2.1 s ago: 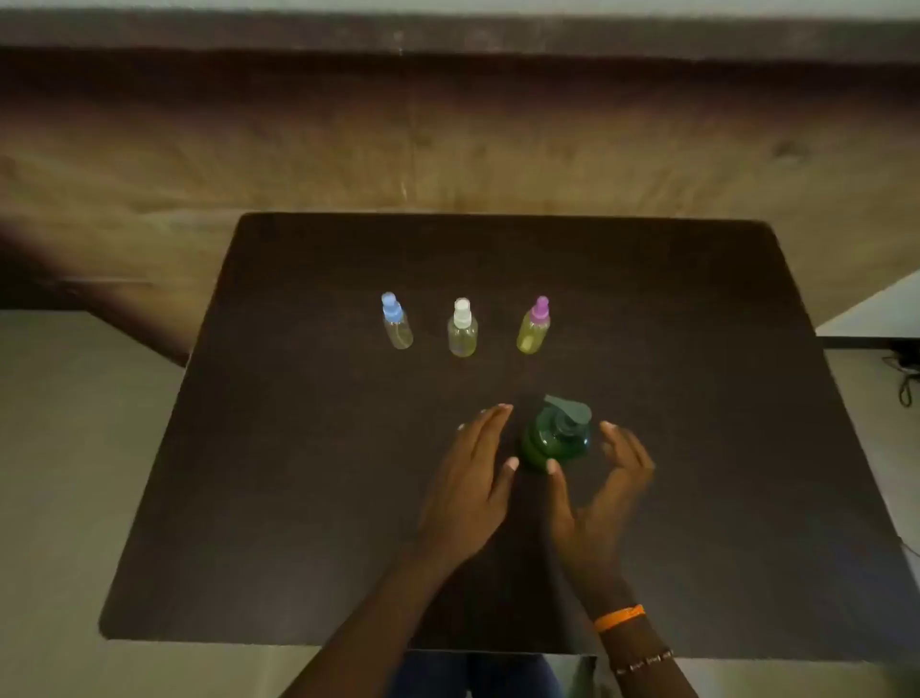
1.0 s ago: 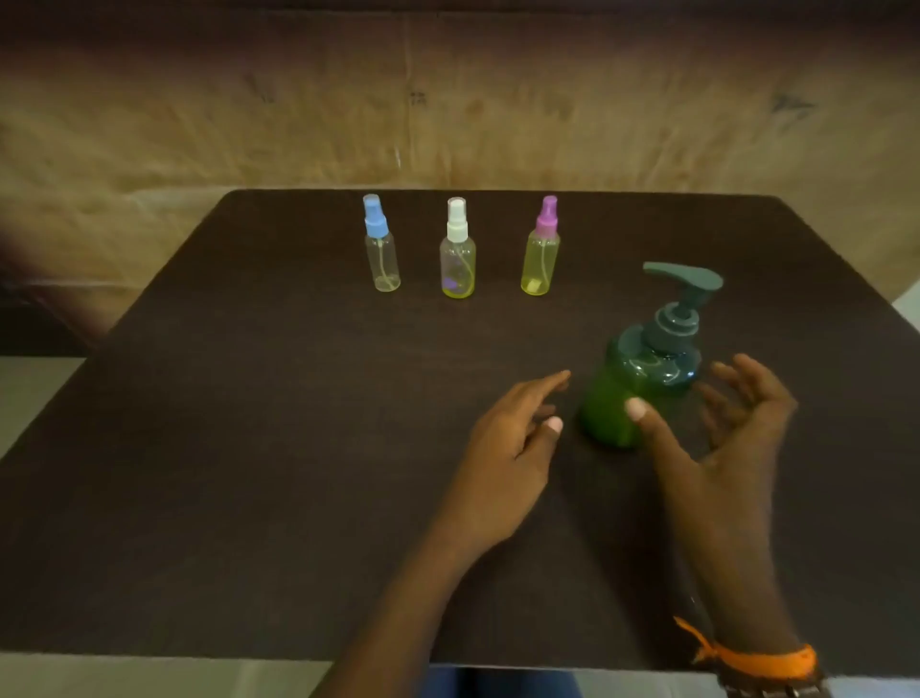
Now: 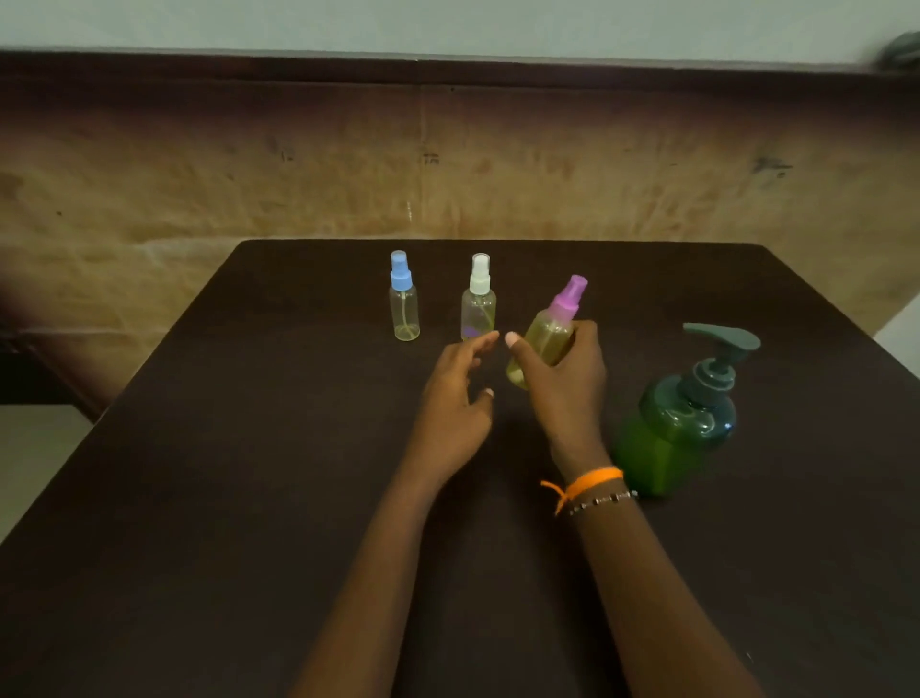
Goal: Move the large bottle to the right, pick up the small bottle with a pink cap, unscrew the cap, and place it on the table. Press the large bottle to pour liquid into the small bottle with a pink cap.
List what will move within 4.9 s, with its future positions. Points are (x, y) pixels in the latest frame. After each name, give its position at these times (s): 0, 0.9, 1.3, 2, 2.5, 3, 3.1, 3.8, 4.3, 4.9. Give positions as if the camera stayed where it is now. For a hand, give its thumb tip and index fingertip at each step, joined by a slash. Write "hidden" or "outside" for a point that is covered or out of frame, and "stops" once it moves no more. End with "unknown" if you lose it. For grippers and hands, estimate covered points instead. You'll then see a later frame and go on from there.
small clear yellowish bottle: (540, 345) (561, 499) (573, 522) (569, 484) (599, 493) (612, 493) (613, 496) (623, 484) (630, 484) (609, 425)
pink spray cap with tube: (569, 296) (636, 427) (647, 443) outside (718, 491) (695, 496) (695, 496) (733, 501) (780, 566) (780, 566)
left hand: (488, 392)/(501, 334) (590, 536)/(595, 465) (613, 564)/(578, 475) (589, 499)/(588, 441) (614, 503)/(609, 456) (626, 505)/(620, 454) (630, 506)/(625, 459) (636, 492)/(634, 450) (643, 493)/(642, 449) (626, 435)/(616, 390)
right hand: (510, 335)/(544, 332) (577, 409)/(650, 491) (584, 466)/(611, 477) (845, 426)/(875, 381) (691, 488)/(718, 489) (737, 480)/(728, 468) (736, 483)/(724, 467) (694, 475)/(694, 461) (776, 476)/(746, 440) (695, 368)/(696, 316)

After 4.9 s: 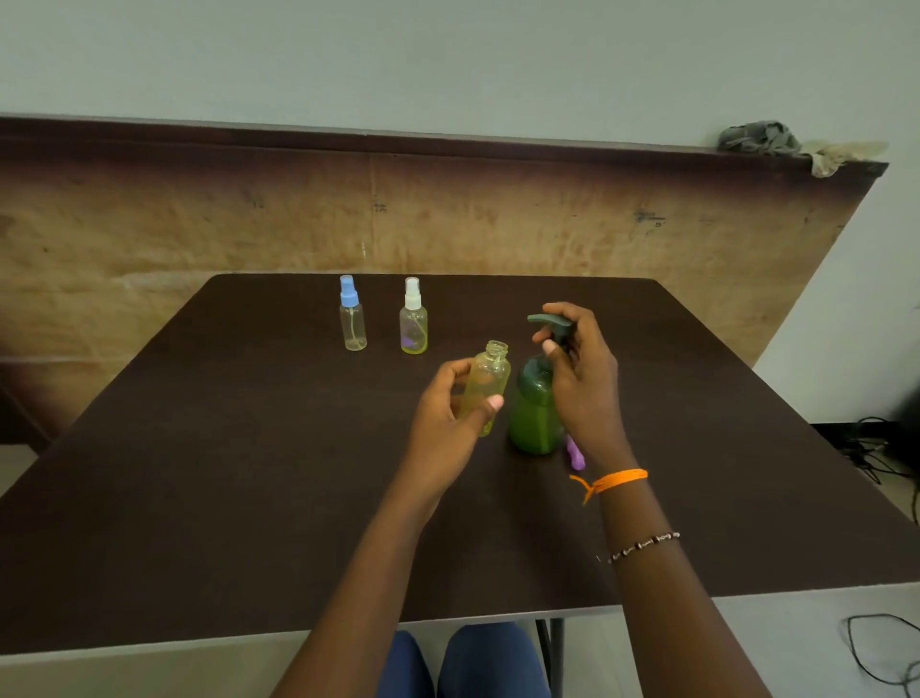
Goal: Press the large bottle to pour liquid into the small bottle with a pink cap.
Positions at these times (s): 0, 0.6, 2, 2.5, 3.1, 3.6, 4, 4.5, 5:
small clear yellowish bottle: (486, 386) (484, 379) (491, 353) stops
left hand: (498, 393)/(490, 361) (498, 388)/(489, 353) (490, 384)/(483, 328) stops
right hand: (551, 348)/(545, 309) (540, 361)/(533, 320) (569, 355)/(549, 330) (570, 357)/(552, 326) (568, 371)/(553, 334) (568, 370)/(552, 334) (570, 363)/(552, 335) stops

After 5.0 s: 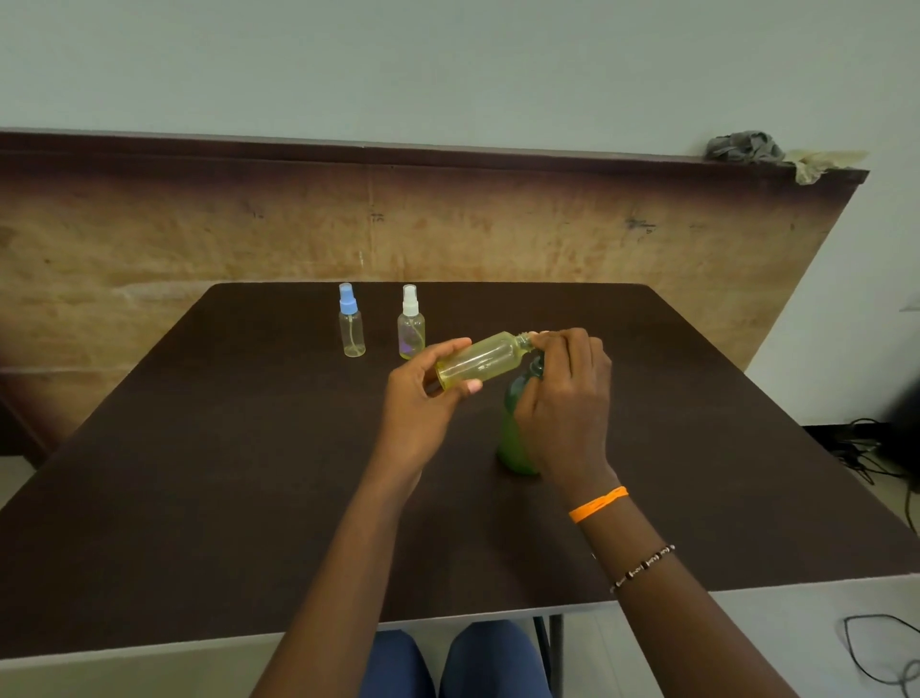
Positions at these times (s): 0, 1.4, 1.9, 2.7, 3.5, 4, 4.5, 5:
right hand: (553, 368)/(538, 339) (555, 353)/(540, 339) (553, 351)/(541, 341) (556, 347)/(540, 348) (560, 349)/(542, 354) (561, 348)/(541, 347) (561, 346)/(543, 346) (555, 340)/(542, 343)

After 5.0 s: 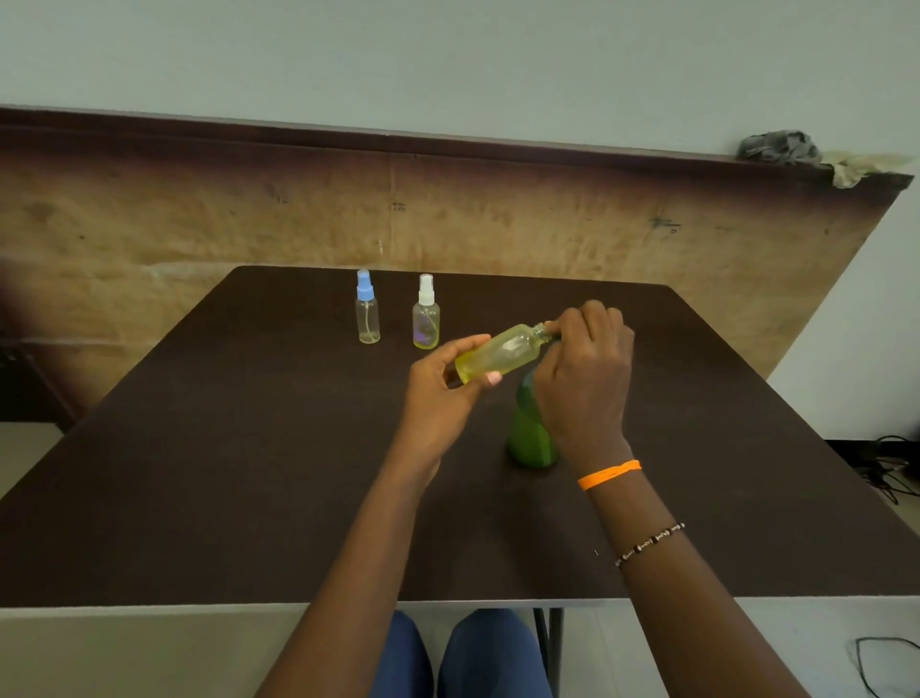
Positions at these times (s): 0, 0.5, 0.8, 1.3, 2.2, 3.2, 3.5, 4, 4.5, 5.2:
right hand: (569, 334)/(556, 337) (562, 337)/(557, 338) (577, 340)/(556, 347) (578, 350)/(557, 346) (588, 339)/(560, 345) (577, 340)/(562, 339) (583, 330)/(560, 343) (582, 336)/(562, 348) (577, 337)/(557, 349) (569, 345)/(553, 337)

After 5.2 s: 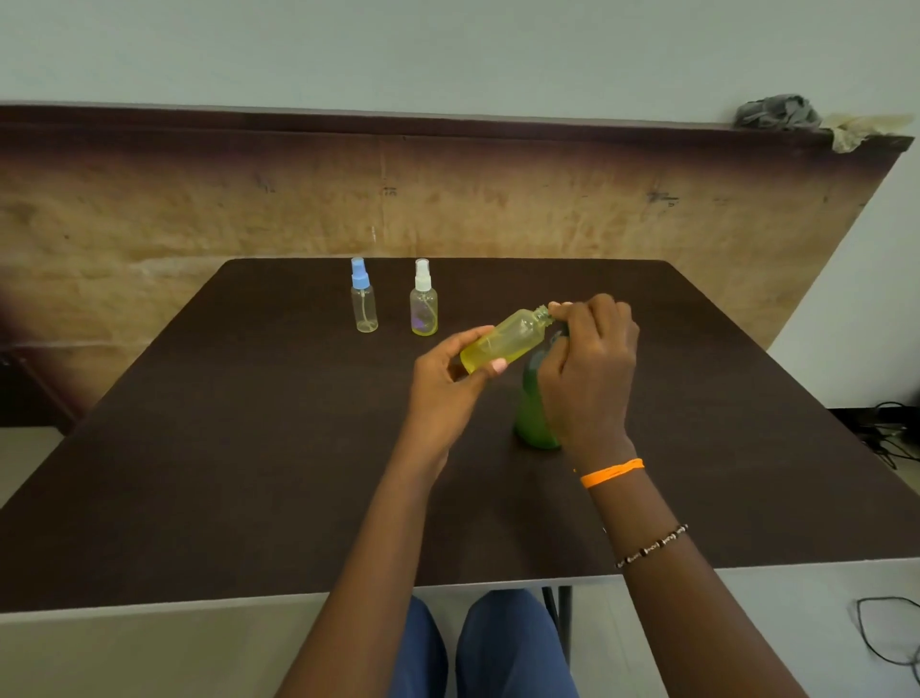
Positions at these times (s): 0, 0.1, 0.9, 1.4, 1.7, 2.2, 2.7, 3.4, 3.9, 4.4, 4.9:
left hand: (503, 359)/(497, 322) (508, 364)/(502, 329) (506, 358)/(502, 325) (507, 360)/(501, 324) (507, 359)/(502, 324) (506, 359)/(502, 324) (509, 360)/(505, 328) (514, 366)/(511, 337) (509, 365)/(506, 332) stops

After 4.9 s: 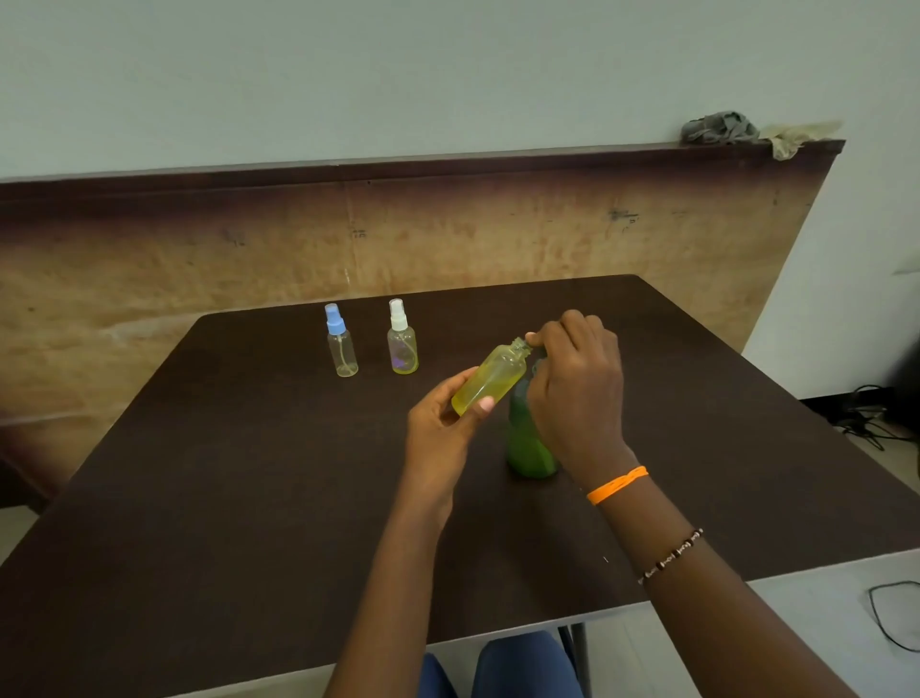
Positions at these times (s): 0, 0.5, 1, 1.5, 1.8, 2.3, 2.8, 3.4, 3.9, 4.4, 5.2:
right hand: (556, 341)/(540, 344) (557, 343)/(539, 343) (558, 339)/(542, 341) (559, 337)/(544, 342) (558, 341)/(544, 344) (563, 347)/(541, 339) (557, 352)/(539, 342) (550, 376)/(544, 345) (559, 347)/(545, 354) (577, 335)/(551, 349) (574, 338)/(552, 341)

